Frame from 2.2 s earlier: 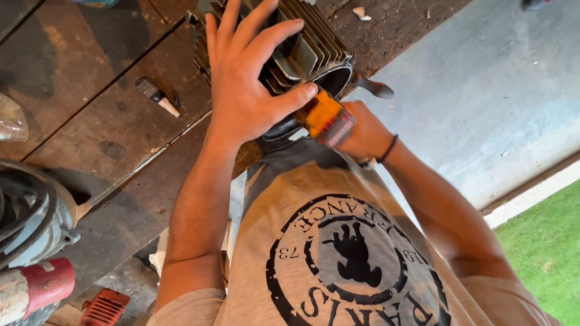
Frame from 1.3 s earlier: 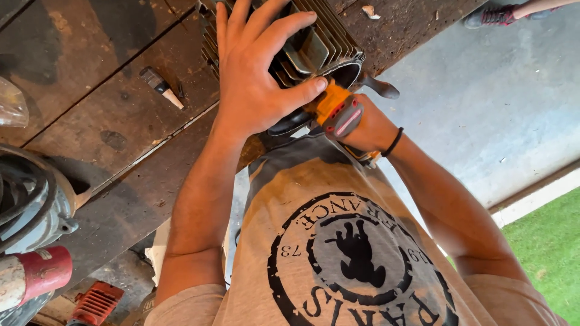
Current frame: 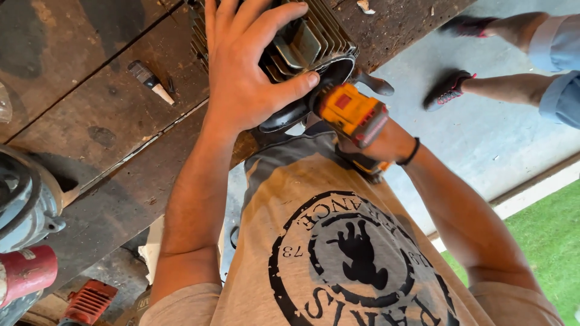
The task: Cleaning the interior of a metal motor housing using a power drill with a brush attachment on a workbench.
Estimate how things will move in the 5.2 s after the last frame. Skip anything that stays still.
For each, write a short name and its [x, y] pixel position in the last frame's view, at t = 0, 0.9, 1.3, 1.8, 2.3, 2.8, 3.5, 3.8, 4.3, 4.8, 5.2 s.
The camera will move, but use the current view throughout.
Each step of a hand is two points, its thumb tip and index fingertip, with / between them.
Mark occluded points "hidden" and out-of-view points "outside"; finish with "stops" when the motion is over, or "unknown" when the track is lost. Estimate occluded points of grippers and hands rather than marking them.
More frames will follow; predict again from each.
orange cordless drill with wire brush: [350, 112] [339, 115] [345, 133] [339, 137] [324, 131] [339, 149] [305, 118] [323, 149] [318, 123] [324, 140] [321, 124]
left hand: [321, 72]/[303, 9] [316, 74]/[301, 9] [317, 74]/[302, 8] [316, 75]/[302, 8] [314, 79]/[301, 13] [315, 78]/[301, 13] [312, 81]/[298, 16] [313, 79]/[300, 14] [311, 80]/[299, 17] stops
right hand: [338, 145]/[324, 118] [333, 150]/[324, 131] [339, 160]/[333, 145] [328, 156]/[326, 146] [317, 154]/[318, 148] [333, 177]/[337, 167] [307, 133]/[323, 133] [313, 169]/[325, 153] [308, 146]/[314, 140] [312, 160]/[321, 153] [309, 147]/[308, 131]

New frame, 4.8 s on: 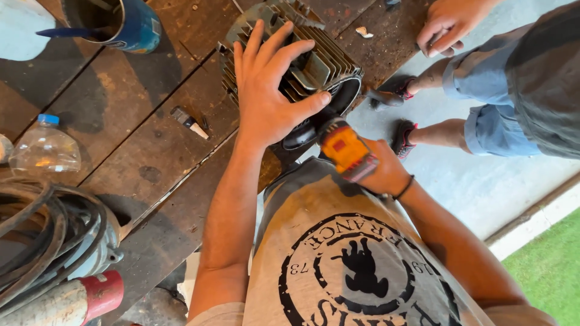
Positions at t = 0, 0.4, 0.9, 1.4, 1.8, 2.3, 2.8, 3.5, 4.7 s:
finned metal motor housing: [290, 71] [288, 73] [289, 73] [291, 76] [290, 75] [295, 81] [303, 98] [307, 93] [333, 91]
orange cordless drill with wire brush: [346, 149] [341, 134] [352, 153] [331, 131] [348, 155] [387, 209] [419, 209] [383, 211] [384, 188]
left hand: [329, 94]/[312, 46] [327, 95]/[311, 48] [329, 94]/[312, 46] [329, 97]/[312, 48] [329, 95]/[313, 47] [327, 102]/[314, 52] [289, 122]/[265, 98] [260, 135]/[271, 68] [373, 111]/[369, 64]
right hand: [338, 169]/[345, 161] [334, 156]/[331, 142] [347, 178]/[354, 168] [326, 147]/[339, 143] [345, 179]/[350, 167] [377, 228]/[378, 207] [406, 227]/[414, 211] [383, 231]/[386, 203] [398, 196]/[384, 190]

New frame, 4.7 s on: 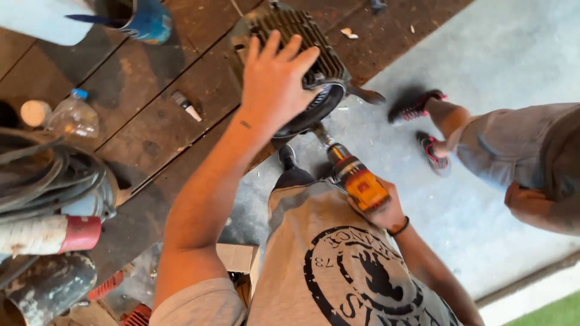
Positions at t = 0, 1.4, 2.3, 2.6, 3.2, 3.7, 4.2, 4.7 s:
orange cordless drill with wire brush: [357, 181] [327, 164] [321, 145] [329, 155] [321, 146] [320, 132] [332, 167] [315, 131]
right hand: [369, 190]/[357, 184] [313, 176]/[319, 161] [304, 160]/[310, 148] [320, 176]/[321, 162] [312, 162]/[319, 146] [312, 144]/[317, 139] [323, 185]/[331, 162] [307, 145]/[315, 140]

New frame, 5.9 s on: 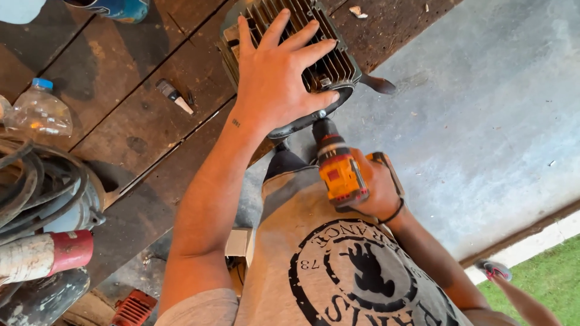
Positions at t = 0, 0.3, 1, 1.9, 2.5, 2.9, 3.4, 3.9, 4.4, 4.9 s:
orange cordless drill with wire brush: [341, 171] [317, 130] [331, 156] [325, 132] [341, 168] [318, 121] [340, 164] [336, 136] [326, 128] [345, 172]
right hand: [329, 191]/[339, 157] [312, 140]/[322, 110] [317, 179]/[331, 143] [316, 144]/[327, 130] [330, 187]/[341, 159] [316, 131]/[327, 94] [331, 178]/[340, 155] [325, 149]/[335, 130] [318, 138]/[328, 123] [335, 188]/[345, 160]

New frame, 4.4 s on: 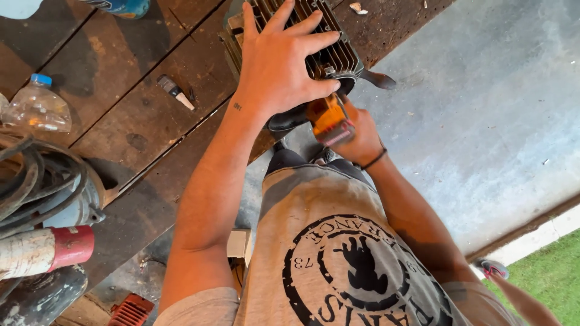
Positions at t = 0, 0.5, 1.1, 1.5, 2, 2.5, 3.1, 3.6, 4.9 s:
finned metal motor housing: [292, 53] [292, 54] [295, 58] [295, 61] [293, 54] [289, 40] [300, 63] [290, 74] [273, 80]
orange cordless drill with wire brush: [330, 120] [348, 164] [327, 122] [349, 169] [363, 181] [468, 137] outside outside outside
left hand: [338, 82]/[338, 33] [339, 83]/[339, 35] [339, 80]/[337, 32] [338, 81]/[338, 34] [341, 85]/[339, 32] [338, 81]/[338, 29] [338, 118]/[341, 69] [328, 121]/[320, 85] [221, 89]/[224, 72]
right hand: [322, 132]/[332, 116] [339, 181]/[348, 154] [316, 133]/[326, 111] [337, 192]/[348, 161] [363, 211]/[366, 162] [428, 133]/[440, 112] outside [457, 0]/outside [286, 102]/[312, 30]

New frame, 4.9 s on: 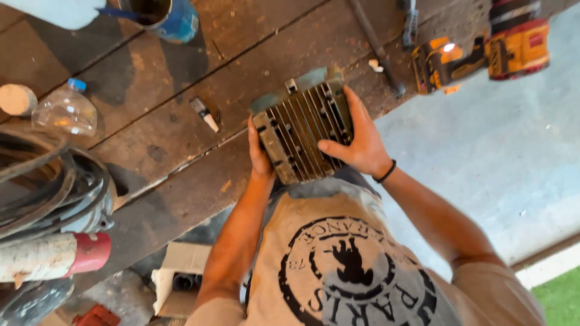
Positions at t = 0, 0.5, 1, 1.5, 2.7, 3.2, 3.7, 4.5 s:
finned metal motor housing: [303, 127] [280, 145] [266, 110] [269, 101] [324, 89] [318, 76] [308, 77] [321, 77]
orange cordless drill with wire brush: [494, 53] [494, 53] [494, 53] [494, 53] [502, 62] [480, 164] [380, 186] [368, 157]
left hand: [255, 128]/[255, 111] [262, 143]/[210, 117] [283, 160]/[238, 111] [289, 111]/[267, 56] [348, 90]/[332, 49] [335, 82]/[323, 39] [340, 98]/[329, 54] [351, 107]/[341, 66]
right hand: [316, 149]/[344, 92] [327, 162]/[318, 110] [294, 159]/[272, 109] [311, 114]/[298, 69] [462, 75]/[483, 50] [436, 116]/[480, 145] [383, 211]/[374, 172] [362, 186]/[357, 165]

